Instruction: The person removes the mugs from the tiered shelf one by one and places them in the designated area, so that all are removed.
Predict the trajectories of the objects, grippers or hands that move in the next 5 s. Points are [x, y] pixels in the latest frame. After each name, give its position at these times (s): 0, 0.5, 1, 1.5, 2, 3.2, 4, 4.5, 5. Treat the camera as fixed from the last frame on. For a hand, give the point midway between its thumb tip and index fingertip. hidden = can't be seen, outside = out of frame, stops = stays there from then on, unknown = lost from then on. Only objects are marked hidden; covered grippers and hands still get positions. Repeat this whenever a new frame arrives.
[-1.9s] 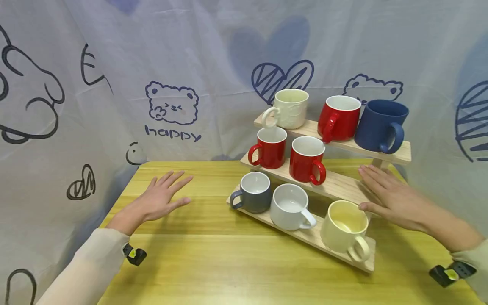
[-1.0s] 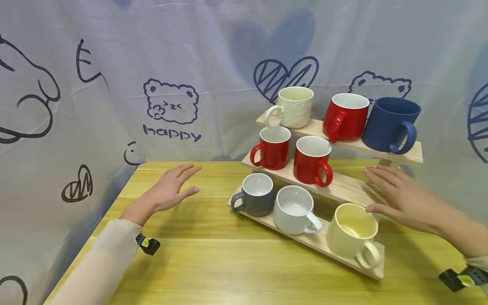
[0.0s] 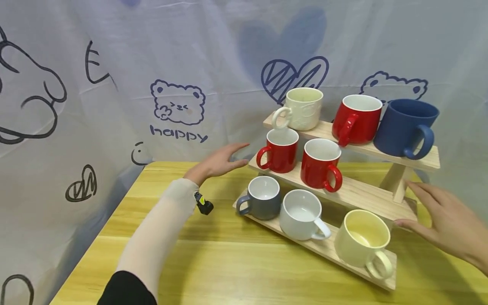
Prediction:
wooden tiered shelf: [340, 191] [340, 191] [340, 190] [341, 192] [336, 189] [305, 183] [297, 175] stops
cream embossed mug: [303, 109] [303, 109] [303, 109] [303, 109] [296, 110] [266, 111] [257, 108] stops
tapered red mug: [357, 120] [357, 120] [357, 120] [357, 120] [349, 118] [317, 112] [305, 108] stops
left hand: [248, 152] [261, 160] [262, 164] [265, 165] [260, 168] [241, 172] [235, 167] [236, 167] [230, 165]
right hand: [391, 199] [393, 200] [383, 203] [386, 203] [382, 196] [358, 177] [346, 165] [346, 169] [343, 176]

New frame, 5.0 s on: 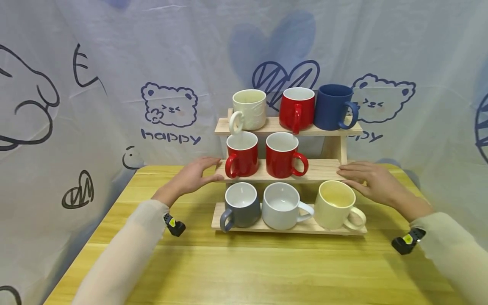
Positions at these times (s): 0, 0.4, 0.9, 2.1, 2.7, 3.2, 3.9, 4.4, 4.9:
cream embossed mug: [249, 110] [249, 110] [249, 110] [247, 111] [245, 110] [238, 110] [204, 112] [181, 126] [179, 150]
left hand: [222, 167] [218, 156] [225, 135] [233, 119] [226, 116] [217, 112] [183, 116] [162, 131] [163, 155]

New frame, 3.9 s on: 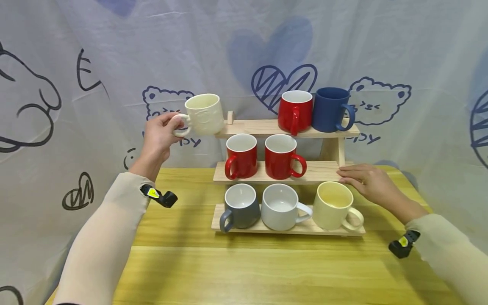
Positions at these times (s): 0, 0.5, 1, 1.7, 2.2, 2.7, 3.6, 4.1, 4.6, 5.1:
cream embossed mug: [204, 114] [180, 128] [178, 152] [189, 170] [198, 179] [201, 180] [203, 181] stops
left hand: [184, 119] [163, 133] [163, 157] [175, 174] [183, 183] [187, 184] [192, 187] [190, 183] [190, 164] [202, 152]

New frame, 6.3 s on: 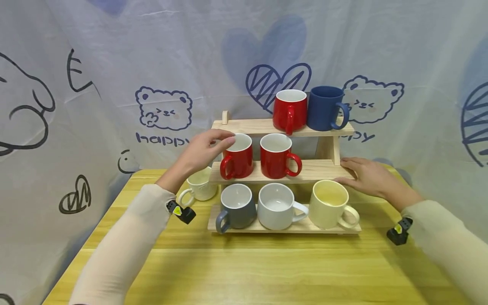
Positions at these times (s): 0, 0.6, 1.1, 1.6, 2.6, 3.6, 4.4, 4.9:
tapered red mug: [290, 111] [290, 111] [290, 111] [290, 111] [289, 111] [278, 112] [261, 112] [242, 105]
left hand: [234, 139] [256, 132] [273, 128] [282, 123] [279, 120] [261, 115] [243, 113] [223, 108]
right hand: [331, 170] [332, 170] [331, 168] [331, 169] [331, 169] [330, 171] [323, 175] [322, 174]

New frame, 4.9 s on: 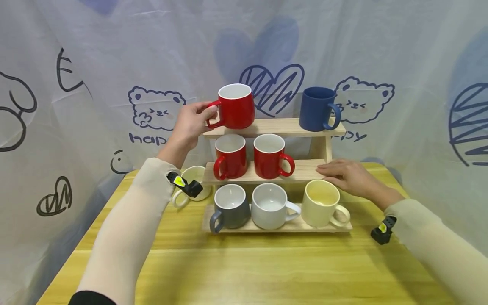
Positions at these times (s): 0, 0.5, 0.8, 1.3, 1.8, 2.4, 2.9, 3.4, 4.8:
tapered red mug: [236, 106] [215, 110] [200, 114] [182, 129] [168, 140] [161, 152] [160, 166] [162, 174] [168, 186]
left hand: [217, 109] [196, 113] [183, 117] [164, 130] [152, 142] [147, 155] [147, 168] [150, 178] [159, 189]

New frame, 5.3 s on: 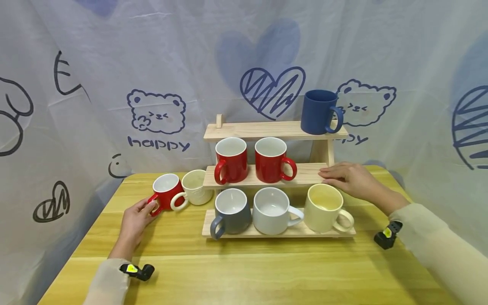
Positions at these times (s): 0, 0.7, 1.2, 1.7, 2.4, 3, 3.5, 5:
left hand: [159, 196] [159, 198] [158, 195] [160, 186] [181, 164] [216, 146] [251, 141] [331, 124]

